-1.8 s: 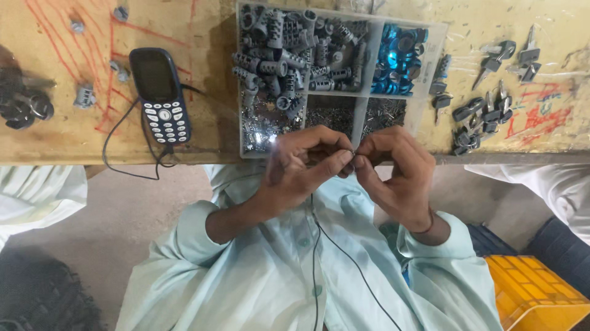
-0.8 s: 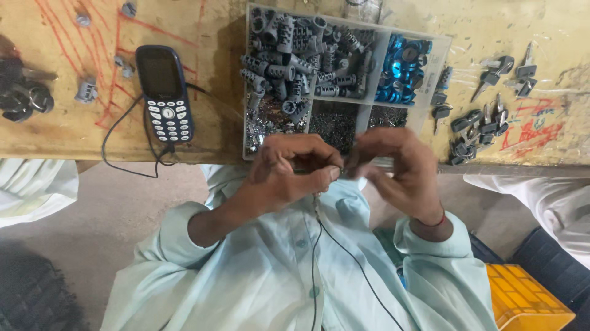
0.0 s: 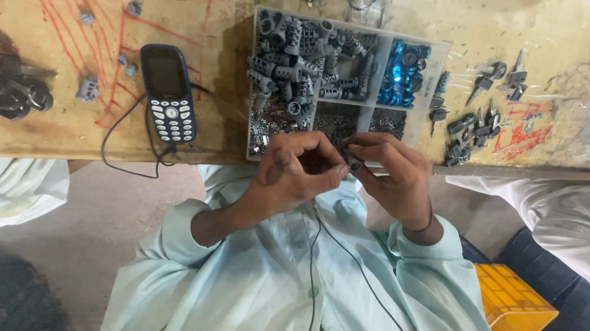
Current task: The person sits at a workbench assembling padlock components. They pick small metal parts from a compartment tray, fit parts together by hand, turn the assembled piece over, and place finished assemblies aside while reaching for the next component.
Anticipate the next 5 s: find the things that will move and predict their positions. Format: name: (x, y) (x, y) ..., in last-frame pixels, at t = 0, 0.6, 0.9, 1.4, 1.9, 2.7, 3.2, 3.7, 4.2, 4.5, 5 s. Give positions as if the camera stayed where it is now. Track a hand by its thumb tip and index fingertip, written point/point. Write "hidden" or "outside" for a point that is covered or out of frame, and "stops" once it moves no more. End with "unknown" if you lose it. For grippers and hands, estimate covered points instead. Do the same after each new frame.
black keys on ring with lock cylinder: (438, 108) (438, 108) (438, 108) (438, 108) (438, 108) (438, 108) (445, 110) (384, 153) (371, 169) (349, 172) hidden
grey lock cylinder: (352, 161) (357, 163) (356, 162) (348, 164) (353, 150) (357, 171) (352, 169) (359, 171) (345, 182) (330, 190) hidden
shiny blue lock cap: hidden hidden hidden hidden (418, 114) (361, 171) (361, 169) (366, 173) (356, 183) (342, 191) hidden
left hand: (344, 173)/(340, 171) (350, 165)/(339, 164) (354, 164)/(342, 164) (350, 170)/(351, 157) (347, 157)/(350, 151) (354, 186)/(354, 178) (356, 176)/(364, 158) (357, 180)/(366, 162) (349, 193)/(352, 175) (340, 202)/(343, 184) (268, 163)/(270, 154)
right hand: (350, 163)/(357, 149) (377, 164)/(364, 151) (372, 157)/(368, 149) (412, 82)/(418, 80) (427, 111)/(430, 101) (370, 174)/(375, 162) (435, 127)/(450, 120) (383, 170)/(417, 162) (344, 195)/(383, 173) (333, 204)/(356, 170) (352, 142)/(358, 133)

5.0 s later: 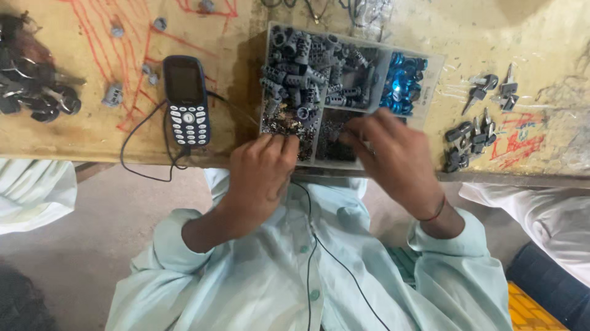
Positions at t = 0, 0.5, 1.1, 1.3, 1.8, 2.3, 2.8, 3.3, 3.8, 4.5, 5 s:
left hand: (284, 159)/(286, 150) (283, 161)/(291, 151) (278, 161)/(292, 147) (287, 160)/(292, 149) (306, 154)/(314, 142) (355, 159)/(364, 145) (355, 164)/(362, 152) (354, 164)/(357, 157) (360, 165)/(361, 157) (360, 167)/(362, 158) (343, 171)/(347, 159)
right hand: (362, 139)/(367, 130) (350, 146)/(353, 138) (368, 133)/(368, 131) (367, 134)/(367, 135) (368, 135)/(367, 135) (371, 150)/(358, 155) (376, 155)/(380, 146) (390, 152)/(397, 146) (397, 154)/(399, 146) (367, 165)/(373, 158) (359, 168)/(357, 163)

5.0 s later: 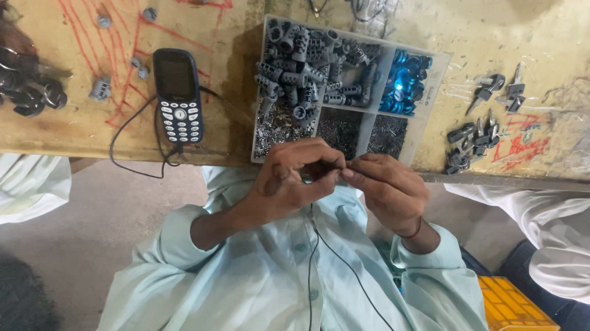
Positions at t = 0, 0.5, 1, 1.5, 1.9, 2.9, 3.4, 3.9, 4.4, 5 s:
grey lock cylinder: hidden (365, 70) (354, 163) (357, 176) (357, 176) (350, 170) (348, 171) (356, 163) (345, 164) (351, 162)
left hand: (337, 180)/(341, 167) (326, 181)/(329, 175) (337, 177)/(339, 173) (352, 191)/(345, 186) (351, 178)/(344, 173) (339, 172)/(332, 170) (337, 173)/(331, 175) (348, 174)/(350, 153) (340, 175)/(347, 166) (356, 175)/(371, 154)
right hand: (353, 175)/(351, 171) (361, 76)/(367, 59) (361, 162)/(358, 148) (368, 173)/(362, 172) (369, 174)/(363, 169) (357, 166)/(361, 157) (355, 166)/(359, 160) (351, 165)/(359, 154) (416, 95)/(422, 85) (358, 168)/(364, 151)

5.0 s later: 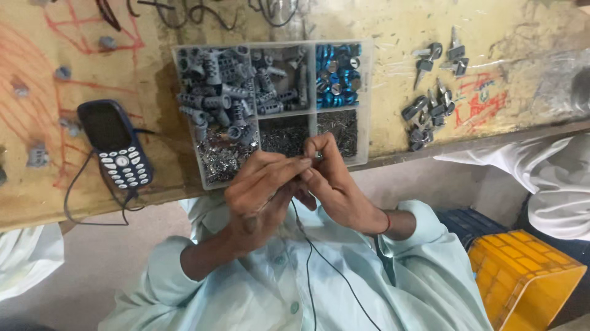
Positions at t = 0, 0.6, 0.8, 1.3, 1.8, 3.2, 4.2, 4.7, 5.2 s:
pair of black-headed keys on ring: (428, 59) (455, 86) (349, 166) (373, 135) (395, 106) stops
grey lock cylinder: (302, 162) (295, 162) (319, 174) (351, 132) (386, 85) stops
shiny blue lock cap: (317, 154) (301, 161) (326, 175) (356, 135) (390, 90) stops
left hand: (302, 180)/(305, 158) (304, 172)/(310, 155) (317, 185)/(326, 166) (321, 218)/(323, 197) (241, 181)/(239, 172) (304, 185)/(310, 171) (294, 197)/(293, 184) (280, 186)/(281, 176) (288, 180)/(292, 172)
right hand: (303, 172)/(306, 153) (467, 83)/(468, 75) (367, 164)/(362, 156) (338, 205)/(326, 165) (321, 142)/(321, 133) (323, 171)/(318, 174) (305, 184)/(318, 152) (302, 166)/(302, 149) (339, 150)/(342, 144)

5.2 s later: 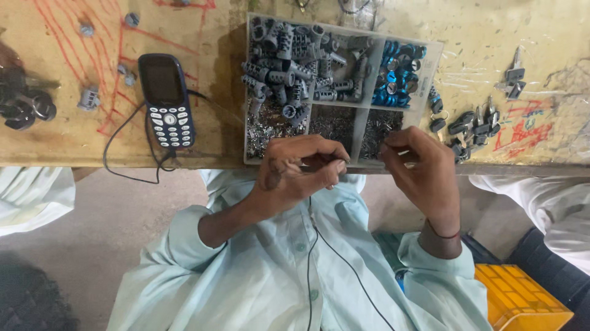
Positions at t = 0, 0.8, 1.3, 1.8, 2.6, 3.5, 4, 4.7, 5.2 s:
grey lock cylinder: hidden hidden hidden hidden hidden (354, 111) (354, 172) (346, 163) (350, 160)
left hand: (340, 166)/(343, 160) (358, 175)/(361, 164) (362, 165)/(365, 159) (371, 165)/(373, 160) (353, 174)/(358, 170) (319, 175)/(321, 168) (343, 180)/(336, 177) (352, 167)/(349, 153) (346, 170)/(353, 162)
right hand: (385, 148)/(390, 143) (371, 172)/(382, 158) (396, 150)/(397, 144) (375, 176)/(385, 171) (361, 177)/(369, 175) (356, 117)/(359, 102) (367, 165)/(361, 157) (377, 152)/(384, 137) (421, 81)/(425, 78)

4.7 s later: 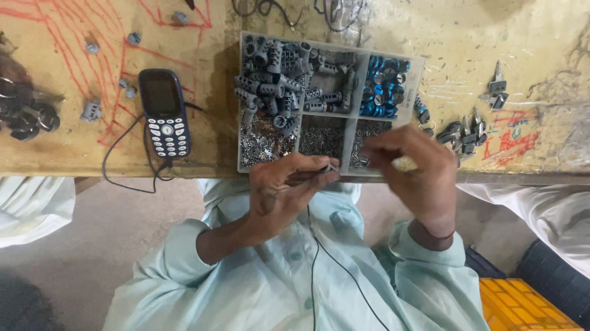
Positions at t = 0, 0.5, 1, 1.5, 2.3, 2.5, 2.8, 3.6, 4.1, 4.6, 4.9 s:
pair of black-headed keys on ring: (425, 123) (425, 123) (425, 123) (425, 123) (372, 174) (366, 178) (353, 187) hidden hidden hidden hidden
grey lock cylinder: (419, 104) (419, 104) (419, 104) (419, 104) (356, 144) (338, 154) (344, 160) hidden hidden hidden hidden
grey lock cylinder: (327, 168) (331, 166) (333, 176) (331, 180) (336, 194) (337, 195) (325, 193) hidden hidden hidden hidden
shiny blue lock cap: (421, 110) (421, 110) (421, 110) (421, 110) (359, 151) (346, 160) (349, 166) hidden hidden hidden hidden
shiny blue lock cap: hidden hidden (342, 174) (339, 180) (344, 192) (345, 193) (333, 192) hidden hidden hidden hidden
left hand: (333, 172)/(330, 159) (328, 175)/(333, 167) (329, 191)/(325, 187) (340, 188)/(338, 168) (340, 198)/(347, 178) (338, 200)/(345, 179) (331, 199)/(336, 177) (266, 176)/(272, 153) (282, 172)/(279, 164) (322, 164)/(325, 152) (329, 159)/(333, 147)
right hand: (357, 158)/(362, 143) (397, 92)/(400, 89) (354, 177)/(358, 170) (377, 171)/(381, 150) (369, 193)/(394, 181) (359, 186)/(382, 174) (343, 202)/(362, 182) (324, 161)/(328, 153) (324, 160)/(324, 151) (345, 154)/(342, 154) (348, 153)/(341, 155)

